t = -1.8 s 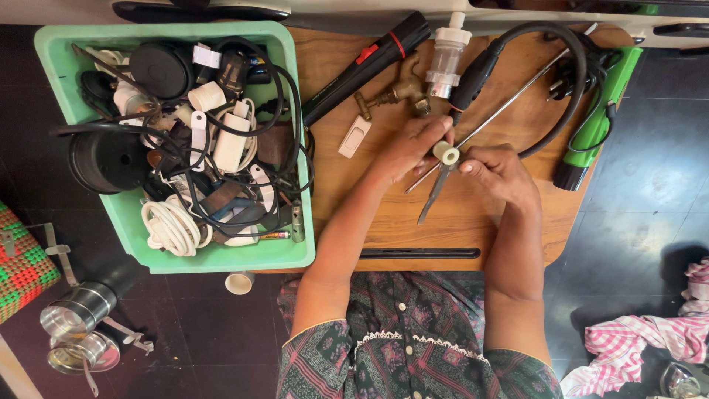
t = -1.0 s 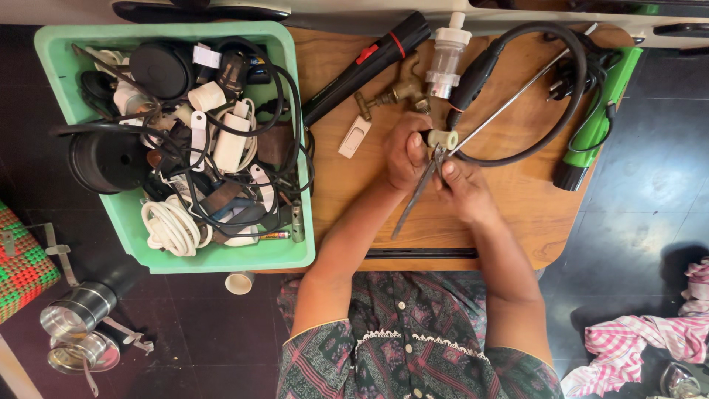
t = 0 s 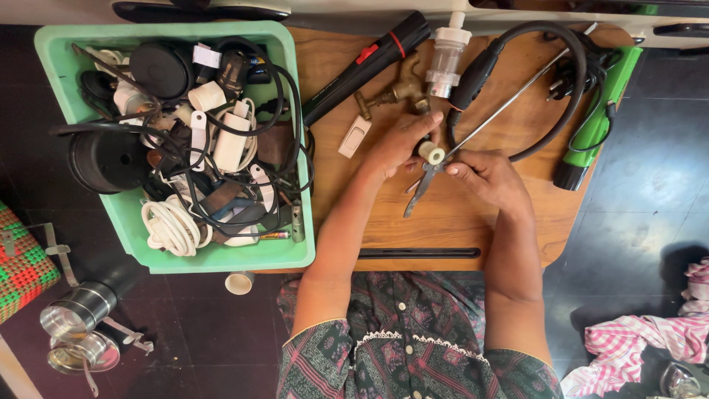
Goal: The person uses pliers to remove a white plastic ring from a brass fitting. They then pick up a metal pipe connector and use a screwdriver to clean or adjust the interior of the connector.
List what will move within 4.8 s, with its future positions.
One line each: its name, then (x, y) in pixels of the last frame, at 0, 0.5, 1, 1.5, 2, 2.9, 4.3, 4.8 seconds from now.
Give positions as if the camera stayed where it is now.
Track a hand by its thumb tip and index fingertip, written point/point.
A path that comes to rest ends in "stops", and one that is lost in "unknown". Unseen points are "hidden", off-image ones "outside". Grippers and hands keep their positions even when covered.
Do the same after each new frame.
flat metal pliers: (428, 176) (433, 175) (442, 159) (445, 152) (431, 169) (448, 152) (440, 167) (441, 164)
cream and black plastic fitting: (431, 153) (442, 148) (445, 114) (435, 97) (432, 143) (451, 114) (448, 138) (449, 126)
left hand: (437, 113)/(432, 143) (419, 116)/(434, 129) (435, 127)/(421, 115) (412, 101)/(420, 90) (421, 108)/(428, 136) (432, 123)/(425, 104) (428, 116)/(438, 126) (437, 132)/(427, 116)
right hand: (448, 168)/(454, 168) (454, 163)/(450, 177) (465, 150)/(448, 173) (465, 146)/(462, 166) (452, 164)/(456, 171) (470, 148)/(455, 168) (457, 157)/(452, 178) (460, 157)/(449, 179)

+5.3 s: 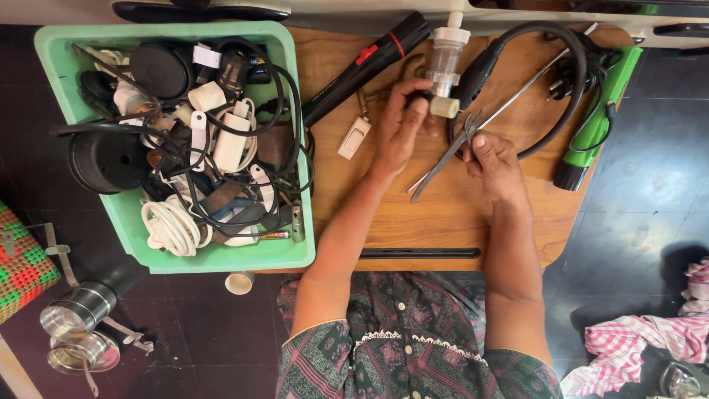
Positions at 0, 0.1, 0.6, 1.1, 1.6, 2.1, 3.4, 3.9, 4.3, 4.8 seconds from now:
flat metal pliers: (455, 146) (453, 151) (439, 168) (437, 170) (441, 164) (461, 168) (488, 129) (501, 120) (538, 110) (563, 116)
cream and black plastic fitting: (442, 106) (431, 105) (442, 137) (444, 142) (450, 131) (461, 124) (423, 145) (410, 182) (419, 168) (501, 113)
left hand: (423, 100)/(432, 84) (408, 96)/(421, 88) (431, 113)/(438, 132) (435, 118)/(439, 140) (434, 131)/(433, 117) (454, 149)/(451, 111) (457, 150)/(437, 147) (452, 138)/(441, 133) (424, 178)/(417, 153) (502, 127)/(508, 99)
right hand: (481, 136)/(469, 158) (475, 141)/(466, 161) (459, 157)/(460, 174) (458, 159)/(462, 173) (461, 156)/(450, 179) (473, 157)/(468, 183) (510, 127)/(497, 147) (530, 121)/(508, 139) (555, 117)/(525, 132) (589, 128)/(549, 134)

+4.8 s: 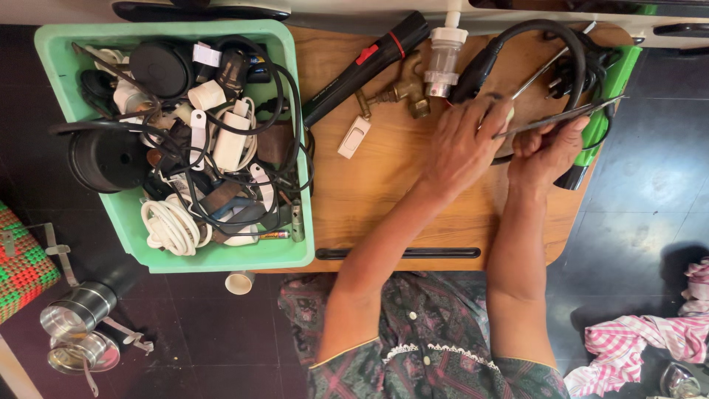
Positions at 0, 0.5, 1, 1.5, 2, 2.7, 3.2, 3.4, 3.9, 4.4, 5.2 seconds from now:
flat metal pliers: (563, 115) (537, 104) (533, 112) (523, 109) (513, 109) (454, 138) (388, 152) (376, 144) (382, 135) stops
cream and black plastic fitting: (501, 112) (496, 103) (491, 94) stops
left hand: (502, 126)/(508, 98) (487, 112)/(499, 81) (453, 134)/(460, 104) (257, 166)/(255, 140) (270, 155)/(275, 114) (256, 149)/(251, 127) (216, 155)/(226, 122) (218, 156)/(228, 127) (222, 156)/(232, 130) (215, 148)/(223, 133) (292, 210)/(279, 209)
right hand: (589, 127)/(549, 134) (562, 113)/(529, 121) (560, 119)/(525, 127) (547, 115)/(517, 128) (539, 113)/(511, 126) (465, 137)/(471, 139) (400, 152)/(419, 155) (388, 146)/(403, 144) (395, 131)/(412, 137) (267, 210)/(272, 198) (407, 140)/(411, 126)

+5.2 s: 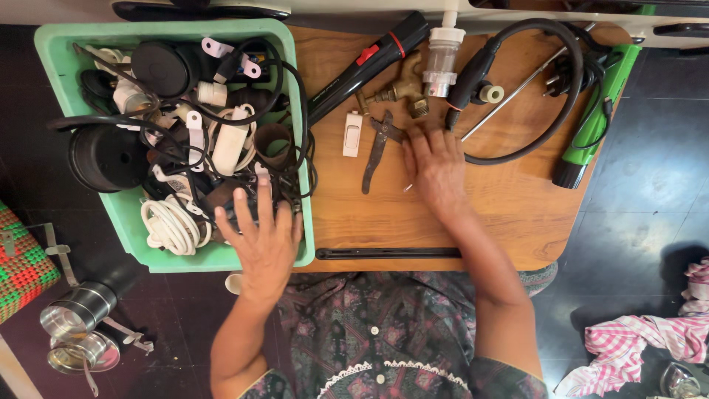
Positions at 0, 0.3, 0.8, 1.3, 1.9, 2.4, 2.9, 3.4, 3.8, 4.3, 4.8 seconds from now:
flat metal pliers: (385, 136) (385, 136) (385, 136) (385, 136) (410, 139) (428, 141) (377, 148) stops
silver metal tube connector: hidden hidden (292, 255) (457, 138) (481, 139) (453, 150) (458, 144) (457, 144) (456, 141) (458, 143) (454, 164)
blue Y-shaped socket wrench: hidden hidden hidden hidden hidden hidden hidden hidden hidden (219, 266) (401, 162)
coiled white cable: (174, 226) (174, 226) (174, 226) (174, 226) (174, 226) (174, 226) (174, 226) (168, 225) (150, 229) (162, 230) (162, 230)
left hand: (294, 211)/(281, 210) (300, 226)/(285, 214) (310, 255)/(287, 241) (444, 142)/(447, 127) (426, 134)/(430, 121) (414, 132)/(421, 111) (260, 223)/(265, 211) (245, 212)/(251, 198) (227, 212)/(249, 182) (175, 209)/(183, 193) (387, 127)/(412, 94)
right hand: (409, 141)/(413, 127) (453, 129)/(457, 123) (465, 125)/(468, 119) (459, 143)/(454, 125) (496, 127)/(479, 112) (454, 150)/(445, 153) (443, 145)/(446, 140) (441, 143)/(445, 139) (440, 142)/(443, 135) (452, 145)/(444, 133) (438, 163)/(438, 156)

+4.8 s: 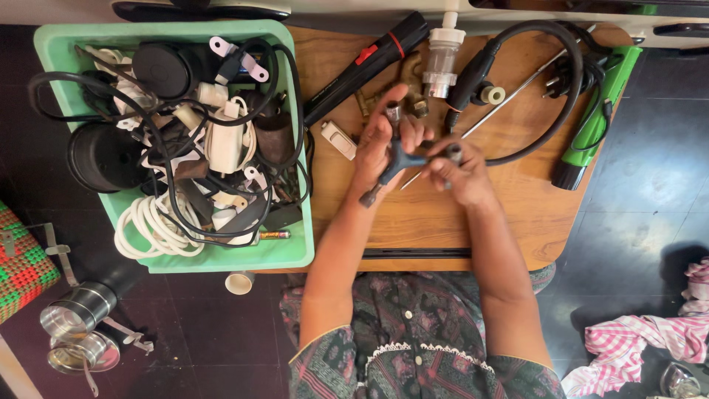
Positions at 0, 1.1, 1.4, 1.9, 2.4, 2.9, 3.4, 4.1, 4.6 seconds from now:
silver metal tube connector: (451, 162) (452, 178) (453, 158) (442, 166) (429, 161) (439, 156) (447, 146) (439, 160) (451, 154)
blue Y-shaped socket wrench: (398, 160) (403, 141) (395, 137) (410, 153) (405, 146) (412, 145) (405, 140) (413, 147) (407, 142)
left hand: (383, 124)/(408, 91) (399, 119)/(402, 118) (401, 129)/(395, 122) (414, 147)/(403, 142) (407, 139)/(398, 130) (416, 141)/(404, 132) (409, 132)/(397, 127) (419, 143)/(410, 129) (414, 136)/(405, 126)
right hand: (434, 160)/(434, 153) (455, 194)/(483, 187) (450, 165)/(473, 156) (435, 177)/(448, 159) (426, 167)/(436, 154) (437, 161)/(444, 153) (444, 157)/(450, 136) (439, 161)/(438, 149) (446, 163)/(452, 143)

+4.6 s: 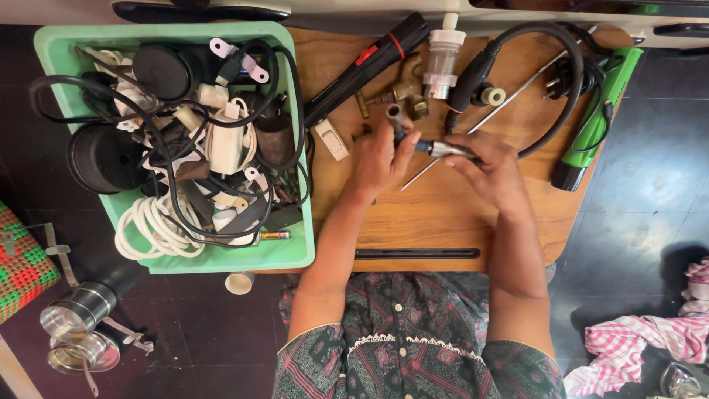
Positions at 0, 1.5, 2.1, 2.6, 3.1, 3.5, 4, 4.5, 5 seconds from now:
silver metal tube connector: (452, 152) (462, 143) (435, 158) (428, 157) (437, 162) (500, 149) (476, 152) (473, 158) (489, 153)
blue Y-shaped socket wrench: (408, 140) (390, 139) (400, 142) (400, 139) (409, 141) (367, 133) (384, 135) (399, 136) (416, 141)
left hand: (415, 134)/(406, 124) (391, 133)/(386, 127) (409, 140)/(404, 129) (408, 136)/(403, 124) (416, 139)/(410, 125) (368, 118)/(365, 110) (387, 124)/(384, 112) (401, 125)/(395, 115) (424, 138)/(416, 132)
right hand: (447, 162)/(453, 141) (462, 150)/(470, 131) (435, 170)/(443, 150) (427, 164)/(435, 148) (437, 158)/(441, 166) (478, 162)/(487, 137) (469, 162)/(492, 148) (484, 168)/(492, 134) (481, 153)/(497, 122)

